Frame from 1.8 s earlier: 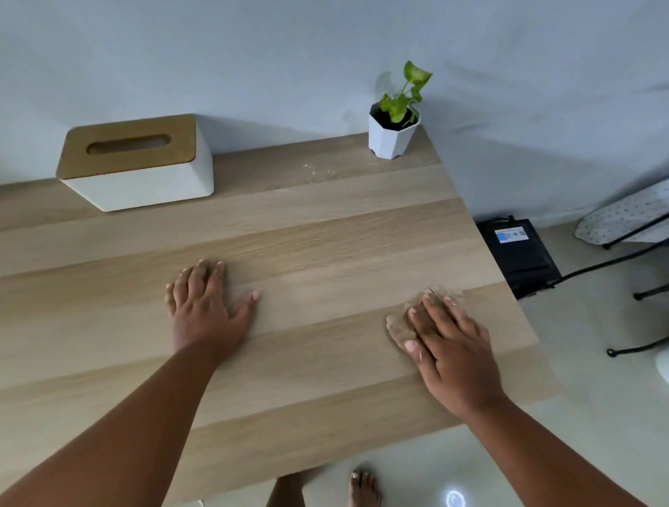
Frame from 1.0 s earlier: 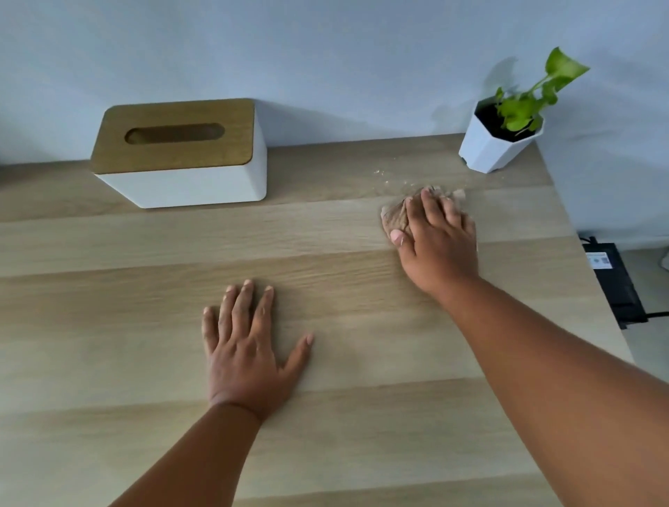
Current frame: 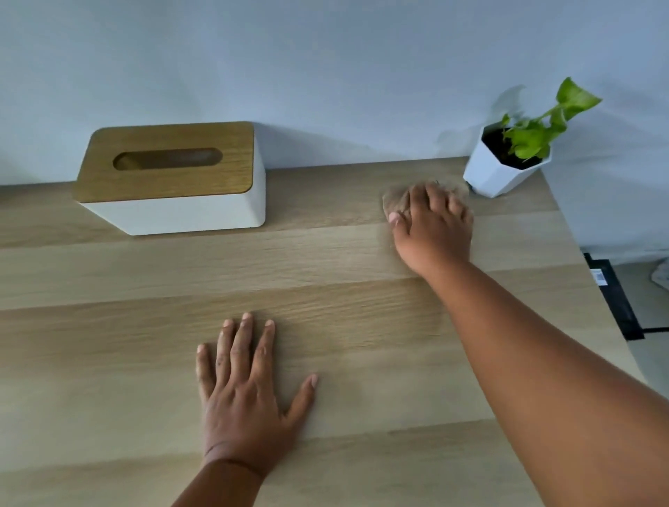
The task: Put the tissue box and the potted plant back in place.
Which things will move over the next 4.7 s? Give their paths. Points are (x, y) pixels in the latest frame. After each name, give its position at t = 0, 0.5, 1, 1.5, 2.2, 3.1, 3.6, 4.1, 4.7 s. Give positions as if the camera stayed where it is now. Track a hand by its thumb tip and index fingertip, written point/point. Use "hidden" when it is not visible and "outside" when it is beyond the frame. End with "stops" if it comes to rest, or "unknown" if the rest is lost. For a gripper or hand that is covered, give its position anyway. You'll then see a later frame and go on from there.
beige cleaning cloth: (418, 203) (372, 235) (361, 211) (370, 199) (434, 213) (500, 238) (487, 248) (434, 242) (378, 246)
right hand: (398, 218)/(416, 196) (367, 259)/(367, 230) (348, 228)/(353, 201) (352, 215)/(363, 191) (415, 230)/(430, 202) (499, 251)/(499, 219) (487, 272)/(478, 237) (426, 265)/(426, 230) (370, 273)/(373, 237)

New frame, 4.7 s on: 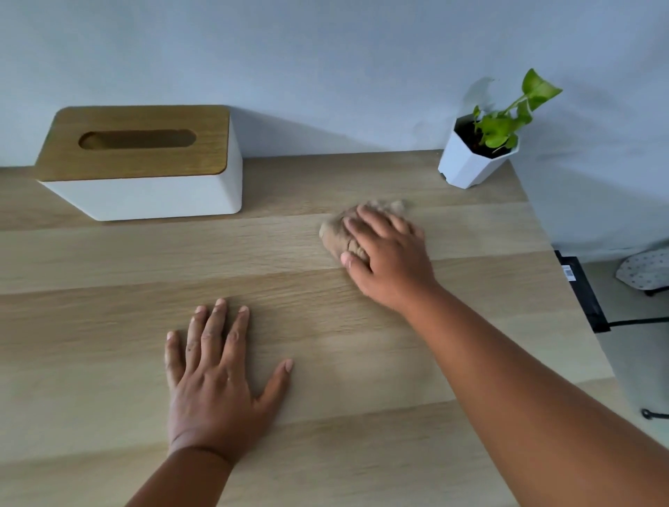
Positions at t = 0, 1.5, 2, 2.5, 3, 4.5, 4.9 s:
beige cleaning cloth: (355, 229) (415, 367) (481, 370) (538, 429) (572, 459) stops
left hand: (285, 363)/(240, 315) (285, 360)/(240, 312) (290, 364)/(243, 314) (289, 364)/(243, 315) (287, 368)/(245, 322) (246, 316)/(218, 270) (248, 315)/(219, 268)
right hand: (348, 258)/(352, 224) (432, 432)/(429, 372) (507, 434)/(513, 381) outside/(581, 450) (519, 437)/(537, 388) (455, 159)/(512, 138) (452, 158)/(505, 135)

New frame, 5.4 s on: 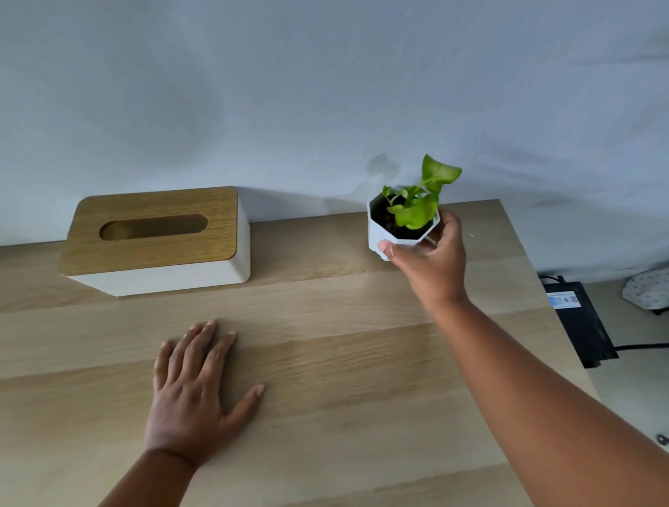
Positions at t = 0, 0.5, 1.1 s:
green plant in white pot: (403, 220) (315, 228) (280, 223)
right hand: (382, 242)/(423, 208) (299, 257)/(338, 212) (261, 253)/(301, 210)

